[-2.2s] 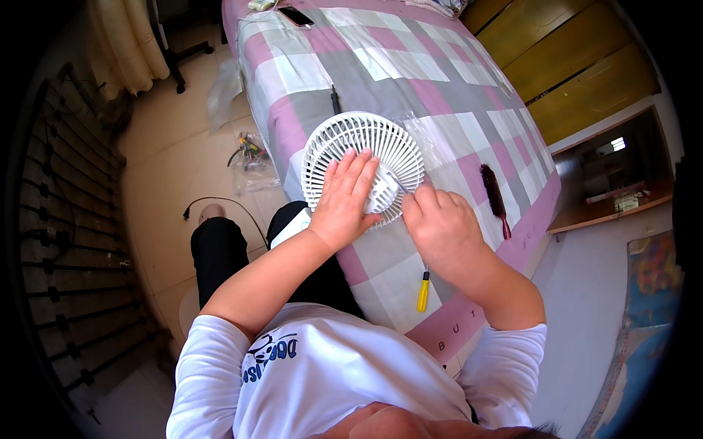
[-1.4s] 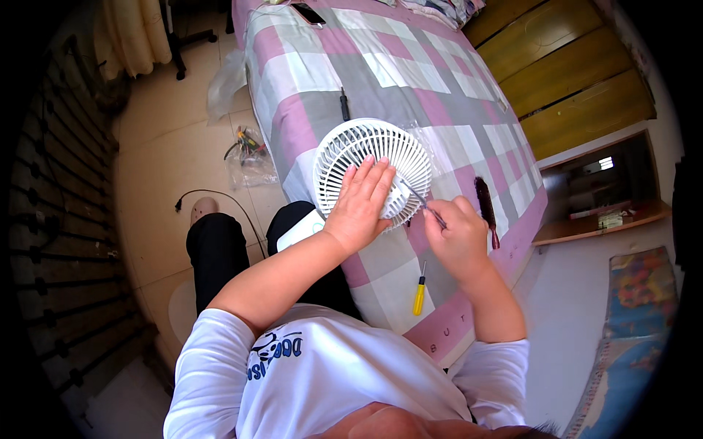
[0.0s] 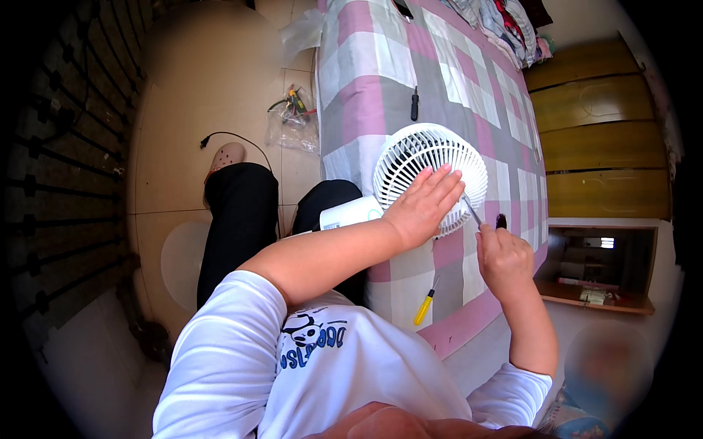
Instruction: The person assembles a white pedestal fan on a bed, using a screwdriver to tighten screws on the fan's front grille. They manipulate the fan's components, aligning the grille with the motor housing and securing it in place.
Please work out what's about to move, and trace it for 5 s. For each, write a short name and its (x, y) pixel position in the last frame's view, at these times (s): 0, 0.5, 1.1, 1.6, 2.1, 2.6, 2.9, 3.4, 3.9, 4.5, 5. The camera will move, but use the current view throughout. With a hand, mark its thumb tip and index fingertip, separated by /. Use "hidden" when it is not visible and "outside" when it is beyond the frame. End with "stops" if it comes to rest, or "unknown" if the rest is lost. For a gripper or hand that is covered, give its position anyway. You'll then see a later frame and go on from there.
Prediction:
white electric fan: (425, 187) (421, 188) (435, 203) (427, 203) (408, 189) (424, 198) (427, 200) (425, 195) (417, 197) (417, 198) (422, 199)
clear purple-handled screwdriver: (476, 216) (467, 262) (409, 268) (410, 271) (402, 267) (451, 268) (407, 243) (419, 201) (408, 173) (406, 174) (437, 207)
left hand: (436, 228)/(463, 184) (426, 231)/(456, 178) (352, 227)/(352, 157) (351, 225)/(354, 158) (330, 194)/(316, 153) (325, 256)/(321, 199) (326, 256)/(329, 203) (324, 258)/(331, 207) stops
right hand: (486, 240)/(486, 228) (462, 281)/(471, 270) (399, 280)/(411, 273) (403, 279)/(413, 271) (397, 276)/(406, 266) (441, 282)/(445, 269) (402, 268)/(412, 241) (417, 207)/(418, 196) (411, 178)/(416, 180) (407, 179)/(413, 183) (431, 206)/(434, 198)

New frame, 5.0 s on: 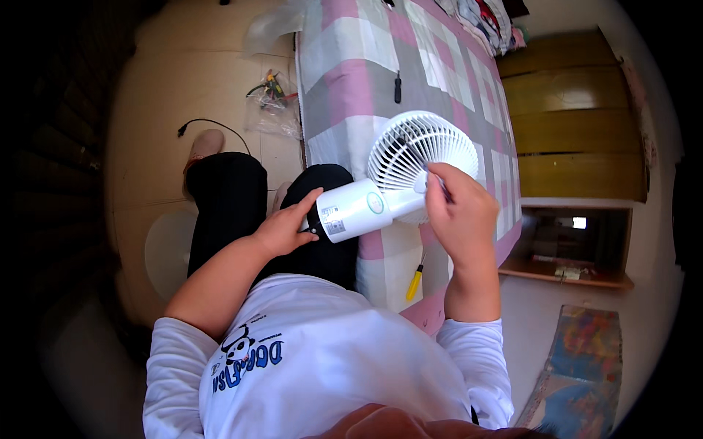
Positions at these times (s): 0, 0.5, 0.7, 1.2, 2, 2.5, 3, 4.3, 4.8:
white electric fan: (413, 178) (411, 177) (412, 178) (400, 161) (410, 170) (405, 161) (409, 168) (418, 186) (422, 180)
clear purple-handled screwdriver: (438, 181) (427, 267) (422, 261) (410, 245) (411, 230) (410, 218) (402, 221) (412, 255) (409, 254)
left hand: (315, 241)/(321, 188) (295, 230)/(305, 181) (291, 226)/(305, 178) (280, 206)/(287, 172) (295, 217)/(307, 166) (289, 210)/(301, 163) (280, 159)/(290, 132) (355, 197)/(353, 169) (360, 176)/(383, 140)
right hand: (433, 180)/(435, 173) (429, 275)/(432, 269) (421, 268)/(424, 262) (407, 253)/(408, 249) (410, 239)/(412, 232) (407, 231)/(405, 229) (392, 233)/(394, 235) (407, 256)/(411, 252) (404, 256)/(408, 249)

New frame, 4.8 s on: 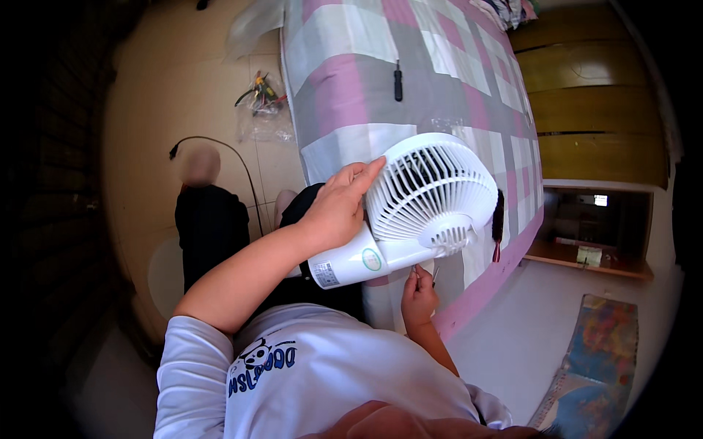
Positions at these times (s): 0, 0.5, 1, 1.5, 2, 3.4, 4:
white electric fan: (423, 211) (424, 213) (398, 198) (371, 188) (336, 147) (439, 221) (430, 211)
clear purple-handled screwdriver: (416, 272) (402, 270) (382, 258) (385, 262) (394, 258) (462, 284) (474, 262)
left hand: (352, 206)/(377, 162) (336, 192)/(365, 158) (317, 190)/(331, 159) (302, 187)/(304, 157) (284, 123)/(289, 121) (380, 217)/(391, 166) (407, 242)/(446, 198)
right hand: (410, 274)/(415, 266) (397, 270)/(403, 263) (373, 272)/(383, 266) (379, 277)/(390, 270) (385, 272)/(395, 269) (458, 296)/(470, 290) (471, 272)/(480, 266)

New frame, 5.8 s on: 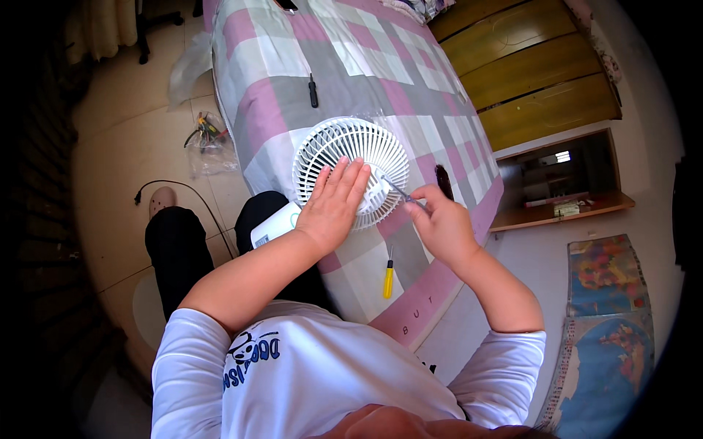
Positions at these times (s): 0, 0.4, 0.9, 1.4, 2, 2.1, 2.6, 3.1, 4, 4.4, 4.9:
clear purple-handled screwdriver: (406, 198) (398, 196) (393, 209) (384, 200) (374, 201) (375, 197) (373, 197) (385, 215) (384, 213) (388, 201) (368, 211)
left hand: (348, 214)/(364, 167) (359, 218)/(363, 165) (350, 206)/(349, 150) unknown
right hand: (409, 210)/(416, 200) (418, 222)/(405, 200) (410, 232)/(401, 211) (394, 224)/(388, 207) (388, 224)/(387, 221) (388, 221)/(388, 218) (390, 219)/(391, 213) (385, 229)/(378, 215) (387, 220)/(384, 211) (368, 199)/(373, 192) (356, 217)/(365, 202)

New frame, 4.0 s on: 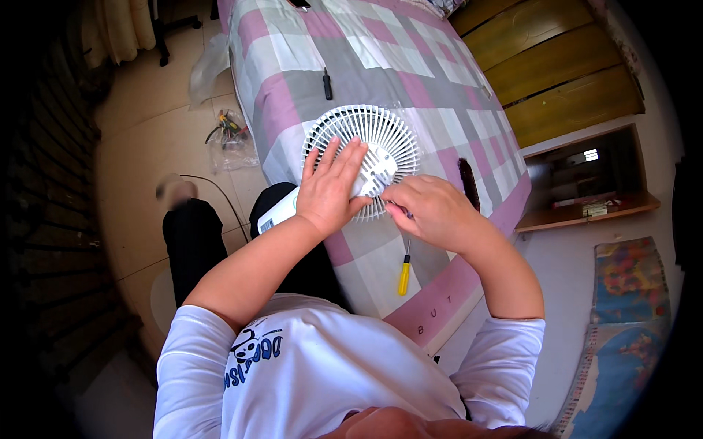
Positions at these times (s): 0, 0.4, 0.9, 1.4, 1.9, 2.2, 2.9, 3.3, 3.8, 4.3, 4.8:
clear purple-handled screwdriver: (391, 202) (394, 189) (375, 199) (393, 189) (395, 188) (387, 192) (383, 202) (379, 200) (366, 200) (374, 197) (381, 194)
right hand: (394, 209)/(391, 200) (372, 187)/(379, 179) (362, 205)/(371, 190) (385, 199)/(380, 180) (384, 198)/(397, 180) (389, 199)/(381, 188) (386, 209)/(384, 203) (373, 207)/(377, 196) (362, 204)/(366, 193) (367, 212)/(357, 201) (374, 199)/(379, 184)

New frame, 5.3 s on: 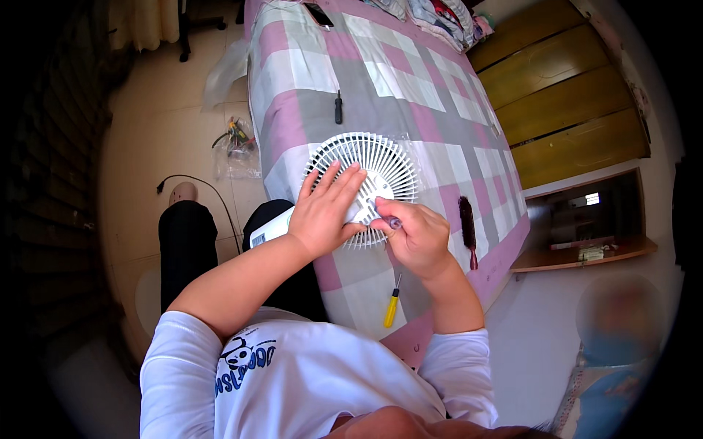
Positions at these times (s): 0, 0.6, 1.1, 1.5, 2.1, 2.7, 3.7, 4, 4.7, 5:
clear purple-handled screwdriver: (388, 219) (381, 234) hidden hidden hidden hidden (414, 276) (412, 228) stops
left hand: (359, 227)/(362, 172) (359, 224)/(365, 172) (358, 227)/(364, 175) (355, 227)/(362, 174) (350, 228)/(361, 175) (350, 214)/(359, 173) (353, 230)/(358, 174) stops
right hand: (379, 219)/(383, 211) (357, 250)/(379, 238) (402, 226)/(378, 237) (393, 239)/(370, 240) (396, 240)/(373, 247) (402, 233)/(361, 224) (376, 274)/(395, 258) (401, 235)/(416, 222) (393, 233)/(405, 223) (399, 235)/(406, 224)

